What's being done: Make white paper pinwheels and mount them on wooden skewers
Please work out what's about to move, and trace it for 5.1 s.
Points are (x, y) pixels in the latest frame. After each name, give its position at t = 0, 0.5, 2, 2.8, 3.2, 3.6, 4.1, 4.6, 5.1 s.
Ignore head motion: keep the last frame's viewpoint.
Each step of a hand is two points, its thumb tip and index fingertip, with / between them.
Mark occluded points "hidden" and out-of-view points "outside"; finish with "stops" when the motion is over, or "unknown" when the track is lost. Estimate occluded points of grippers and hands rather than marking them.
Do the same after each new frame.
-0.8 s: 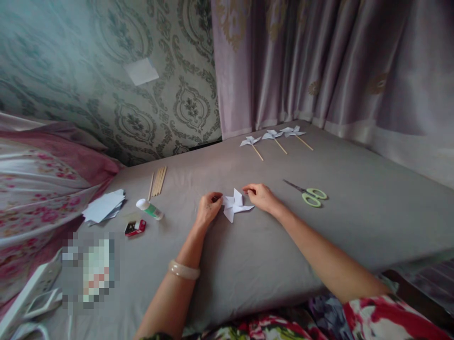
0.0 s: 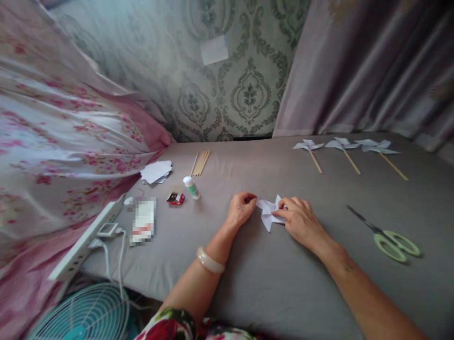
left hand: (254, 200)/(258, 198) (253, 201)/(258, 199) (155, 204)/(156, 200) (169, 199)/(172, 199) (172, 198)/(177, 196) (170, 198)/(176, 196) (172, 197)/(176, 200) (168, 194)/(169, 195) (242, 215)/(240, 216)
right hand: (283, 213)/(271, 217) (283, 210)/(270, 213) (295, 199)/(294, 205) (296, 202)/(297, 206) (295, 203)/(297, 206) (295, 203)/(296, 207) (294, 203)/(296, 207) (294, 203)/(295, 207) (277, 213)/(275, 212)

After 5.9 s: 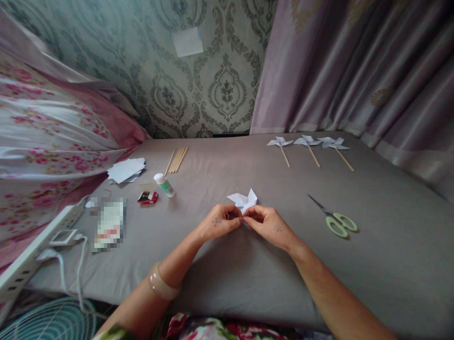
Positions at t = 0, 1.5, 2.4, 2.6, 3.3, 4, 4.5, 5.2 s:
white paper pinwheel: (245, 201) (234, 154) (230, 150) (231, 150) (235, 146) stops
left hand: (240, 221)/(241, 223) (226, 153)/(223, 152) (222, 147)/(224, 150) (224, 147)/(226, 150) (234, 154)/(235, 148) (238, 153)/(235, 148) (238, 156)/(238, 152) (239, 155)/(238, 151)
right hand: (243, 218)/(241, 218) (242, 156)/(240, 158) (237, 159)/(235, 159) (236, 159)/(235, 159) (241, 156)/(239, 158) stops

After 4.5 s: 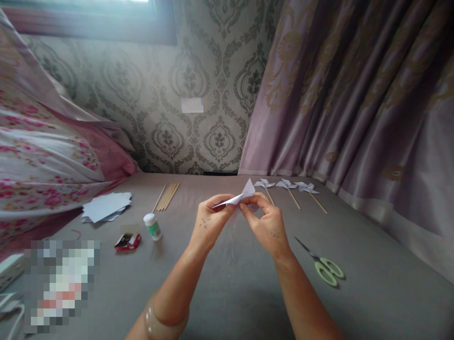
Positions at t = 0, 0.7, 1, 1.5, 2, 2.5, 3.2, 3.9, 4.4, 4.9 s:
white paper pinwheel: (240, 197) (238, 196) (238, 196) (238, 197) (238, 196) (239, 197) (238, 197) (239, 202) (238, 205) (238, 207)
left hand: (239, 204)/(239, 200) (241, 204)/(238, 199) (239, 204)/(237, 198) (240, 203)/(239, 198) (241, 203)/(240, 199) (242, 203)/(242, 199) (243, 204)/(241, 199) (241, 207)/(240, 201) (241, 210)/(239, 205) (239, 211)/(237, 210)

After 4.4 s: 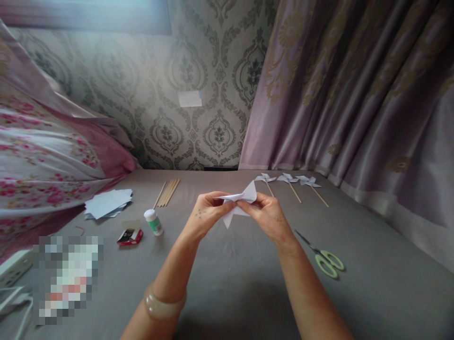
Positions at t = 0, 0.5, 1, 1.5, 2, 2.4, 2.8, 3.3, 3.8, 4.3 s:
white paper pinwheel: (238, 199) (237, 201) (236, 202) (236, 204) (241, 195) (239, 198) (241, 200) (241, 198) (243, 196) (257, 188)
small metal thumbtack: hidden hidden hidden hidden hidden (239, 199) (241, 201) (247, 195) (253, 191) (257, 188)
left hand: (240, 204)/(238, 199) (238, 205)/(236, 204) (237, 205)/(236, 206) (239, 206)/(236, 207) (238, 200)/(235, 200) (240, 201)/(238, 204) (243, 205)/(240, 204) (243, 204)/(240, 203) (238, 195)/(236, 201) (208, 192)/(206, 198)
right hand: (237, 202)/(235, 198) (236, 203)/(234, 199) (236, 204)/(234, 201) (235, 205)/(235, 203) (242, 194)/(241, 193) (242, 195)/(238, 195) (243, 192)/(240, 195) (238, 199)/(239, 194) (239, 198)/(239, 194) (269, 186)/(263, 186)

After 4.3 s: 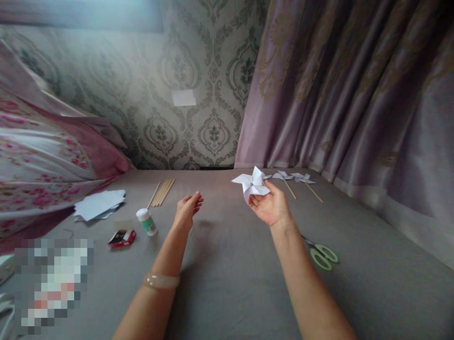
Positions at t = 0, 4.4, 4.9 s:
white paper pinwheel: (252, 184) (246, 197) (245, 197)
left hand: (203, 190)/(201, 197) (219, 231)/(213, 231) (219, 216)/(220, 217)
right hand: (263, 182)/(257, 182) (244, 199)/(247, 199) (243, 198)/(246, 199)

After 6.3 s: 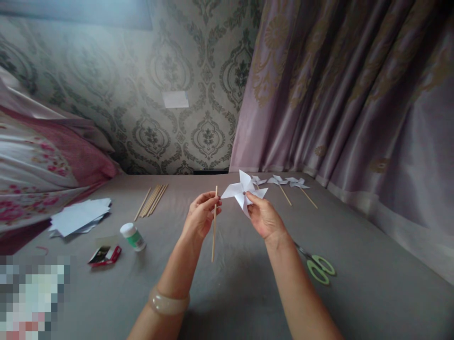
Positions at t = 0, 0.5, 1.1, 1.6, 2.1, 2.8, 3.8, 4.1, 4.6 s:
white paper pinwheel: (244, 192) (244, 192) (243, 192) (243, 192) (247, 191) (250, 202) (255, 203) (255, 205) (255, 209)
wooden skewer: (215, 224) (213, 222) (214, 224) (215, 225) (217, 226) (221, 224) (232, 211) (235, 208) (235, 208)
left hand: (222, 197)/(216, 195) (220, 194)/(215, 194) (223, 195)/(218, 194) (227, 198)/(221, 194) (228, 200)/(224, 195) (237, 201)/(232, 195) (246, 206)/(243, 199) (245, 204)/(244, 200) (248, 207)/(247, 203)
right hand: (244, 193)/(244, 190) (244, 193)/(243, 189) (242, 194)/(243, 191) (242, 194)/(243, 190) (246, 193)/(247, 187) (248, 206)/(248, 200) (252, 204)/(256, 202) (253, 205)/(257, 201) (253, 208)/(259, 203)

